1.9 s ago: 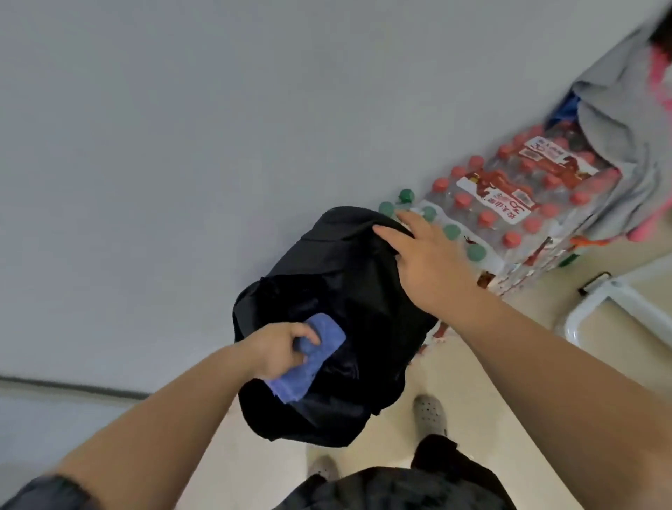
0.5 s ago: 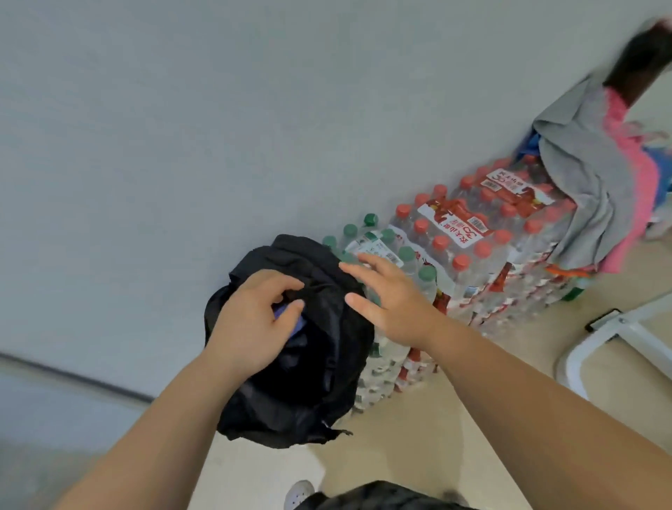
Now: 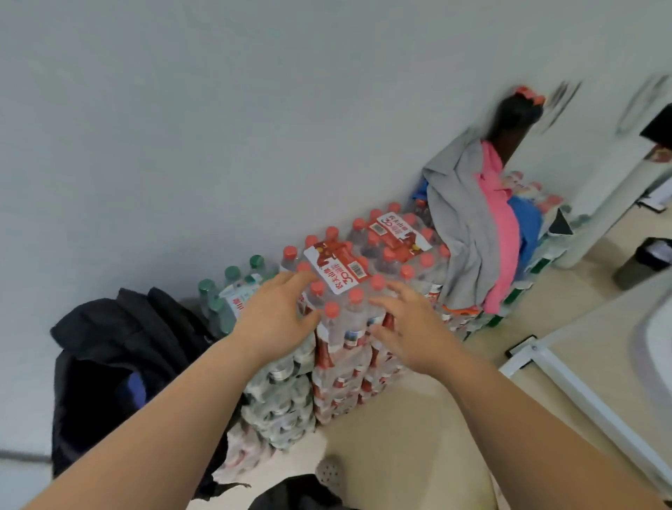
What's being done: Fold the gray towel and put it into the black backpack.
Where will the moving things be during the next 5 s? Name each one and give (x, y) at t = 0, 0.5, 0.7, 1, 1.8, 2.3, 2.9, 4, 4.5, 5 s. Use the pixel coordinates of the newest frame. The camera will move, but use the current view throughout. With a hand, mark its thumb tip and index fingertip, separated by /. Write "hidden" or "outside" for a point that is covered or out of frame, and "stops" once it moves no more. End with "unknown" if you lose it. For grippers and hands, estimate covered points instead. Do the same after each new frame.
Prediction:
gray towel: (462, 216) (462, 216) (462, 216) (462, 216) (464, 199) (443, 195) (358, 276) (382, 293) (366, 258) (365, 263)
left hand: (321, 309)/(317, 274) (410, 238)/(405, 216) (426, 219)/(423, 203) (439, 215)/(430, 210) (444, 190)/(449, 191) (429, 150)/(439, 150) (348, 225)/(347, 228) (323, 274)/(314, 290) (307, 217)/(303, 223) (310, 279)/(290, 279)
right hand: (371, 325)/(368, 296) (457, 251)/(459, 232) (467, 231)/(468, 215) (465, 221)/(456, 205) (476, 187)/(462, 182) (439, 153)/(438, 156) (381, 256)/(398, 241) (427, 228)/(420, 232) (401, 179)/(404, 187) (367, 250)/(354, 227)

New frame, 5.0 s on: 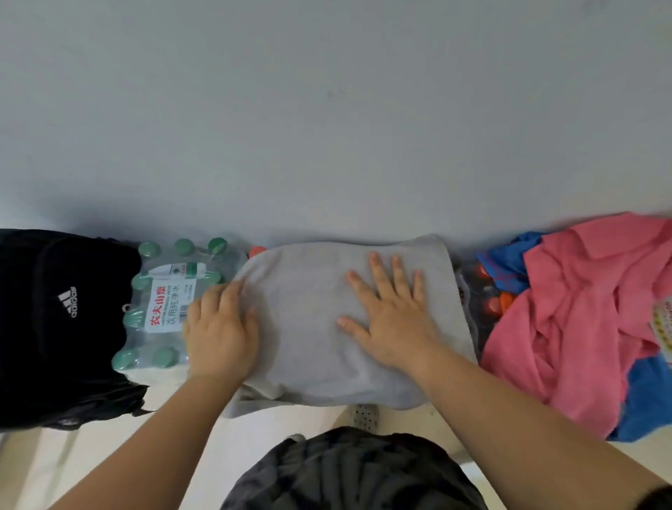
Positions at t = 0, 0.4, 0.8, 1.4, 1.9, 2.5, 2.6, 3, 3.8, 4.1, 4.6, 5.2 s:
gray towel: (338, 324) (338, 326) (333, 328) (344, 324) (310, 325) (289, 327) (279, 329) (268, 319) (285, 301) (289, 304) (255, 319) (319, 314)
left hand: (245, 314)/(235, 294) (233, 336)/(224, 332) (216, 312)/(206, 316) (220, 340)/(216, 347) (152, 267)/(144, 272) (119, 316)/(133, 294) (113, 346)/(128, 328) (117, 397)/(119, 360) (126, 385)/(129, 391) (125, 377)/(120, 392) (83, 350)/(75, 368) (359, 357)/(350, 365)
right hand: (342, 316)/(352, 268) (332, 316)/(343, 264) (317, 331)/(322, 278) (318, 328)/(325, 276) (315, 329)/(323, 275) (201, 335)/(209, 286) (162, 338)/(162, 295) (153, 347)/(145, 309) (121, 333)/(125, 303) (129, 308)/(169, 286) (93, 271)/(108, 239) (378, 248)/(365, 235)

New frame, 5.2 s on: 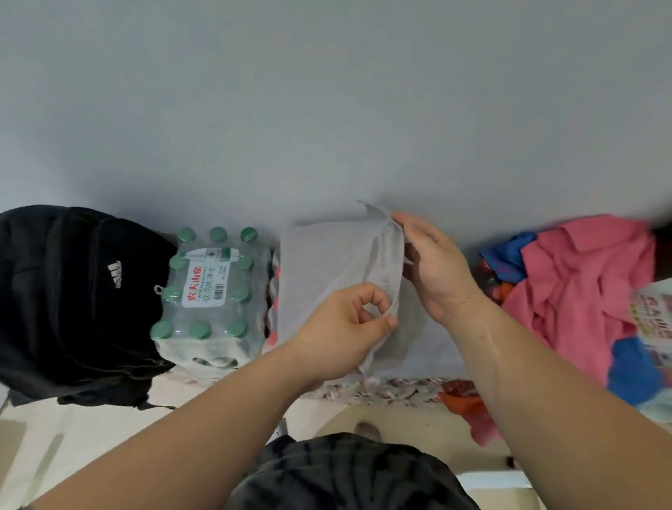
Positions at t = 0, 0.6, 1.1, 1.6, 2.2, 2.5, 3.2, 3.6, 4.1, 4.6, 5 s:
gray towel: (352, 284) (379, 299) (388, 308) (380, 294) (308, 291) (243, 291) (240, 296) (247, 298) (248, 292) (262, 293) (263, 295)
left hand: (390, 315)/(384, 320) (431, 341)/(429, 336) (330, 324)/(328, 332) (314, 361)/(306, 379) (216, 366)/(202, 363) (139, 373)/(142, 366) (302, 333)/(281, 344) (313, 348)/(300, 353) (282, 347)/(281, 347) (322, 352)/(320, 352) (289, 317)/(280, 321)
right hand: (403, 229)/(391, 220) (415, 261)/(415, 240) (387, 288)/(388, 265) (288, 284)/(288, 266) (212, 273)/(237, 235) (147, 295)/(168, 249) (314, 266)/(312, 250) (314, 271)/(307, 250) (309, 241)/(296, 224) (336, 265)/(325, 253) (299, 280)/(301, 248)

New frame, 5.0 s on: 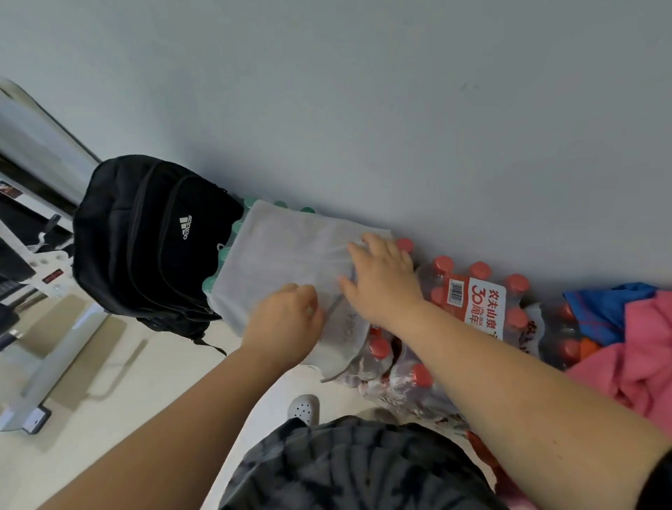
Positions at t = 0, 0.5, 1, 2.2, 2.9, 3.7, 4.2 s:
gray towel: (301, 279) (296, 283) (293, 298) (246, 300) (292, 288) (291, 266) (301, 275)
left hand: (320, 307)/(312, 308) (272, 307)/(269, 255) (257, 273)/(260, 261) (201, 235)/(181, 216) (243, 203)/(245, 203) (223, 230)/(235, 228) (213, 287)/(219, 292)
right hand: (339, 273)/(351, 241) (315, 297)/(354, 255) (337, 296)/(357, 284) (366, 313)/(365, 305) (394, 243)/(393, 242) (377, 261)/(376, 257) (364, 338)/(361, 330)

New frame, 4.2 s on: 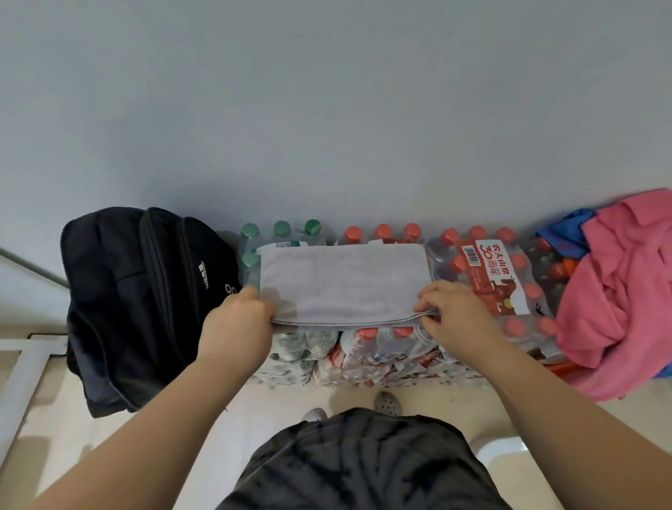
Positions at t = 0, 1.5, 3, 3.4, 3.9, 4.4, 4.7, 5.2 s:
gray towel: (345, 284) (341, 289) (412, 278) (402, 282) (401, 283) (400, 296) (398, 299) (395, 300)
left hand: (254, 330)/(263, 331) (292, 297)/(288, 268) (425, 275)/(423, 250) (437, 287)/(398, 250) (423, 302)/(381, 269) (376, 302)/(341, 267) (368, 275)/(361, 240) (382, 297)/(371, 264)
right hand: (423, 319)/(419, 313) (341, 295)/(350, 252) (441, 276)/(424, 259) (437, 281)/(427, 279) (421, 271)/(405, 256) (426, 291)/(408, 270) (427, 284)/(416, 268) (408, 301)/(389, 260)

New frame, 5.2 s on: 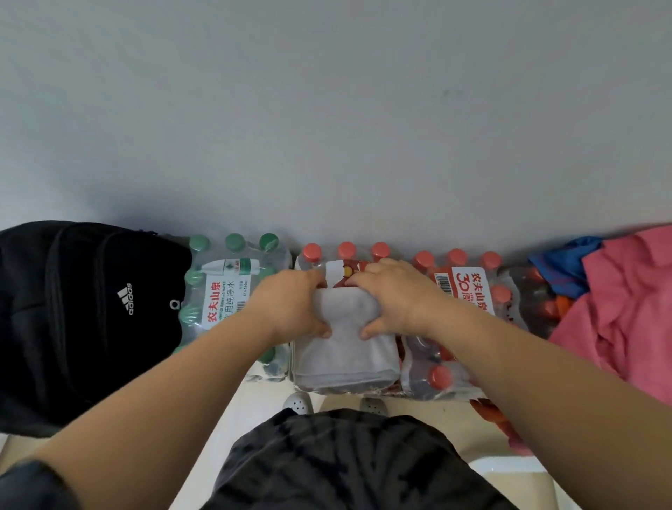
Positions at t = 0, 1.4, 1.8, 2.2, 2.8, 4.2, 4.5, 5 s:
gray towel: (345, 334) (357, 305) (360, 311) (338, 351) (53, 484) (42, 348) (33, 346) (131, 329)
left hand: (329, 332)/(325, 290) (360, 298)/(354, 261) (360, 315)/(356, 271) (337, 356)/(346, 310) (45, 501)/(29, 456) (43, 352)/(80, 330) (42, 346)/(52, 348) (119, 330)/(155, 318)
right hand: (359, 338)/(347, 286) (373, 324)/(362, 293) (374, 311)/(368, 285) (360, 326)/(358, 289) (72, 408)/(107, 352) (47, 352)/(82, 327) (98, 343)/(115, 314) (111, 344)/(125, 313)

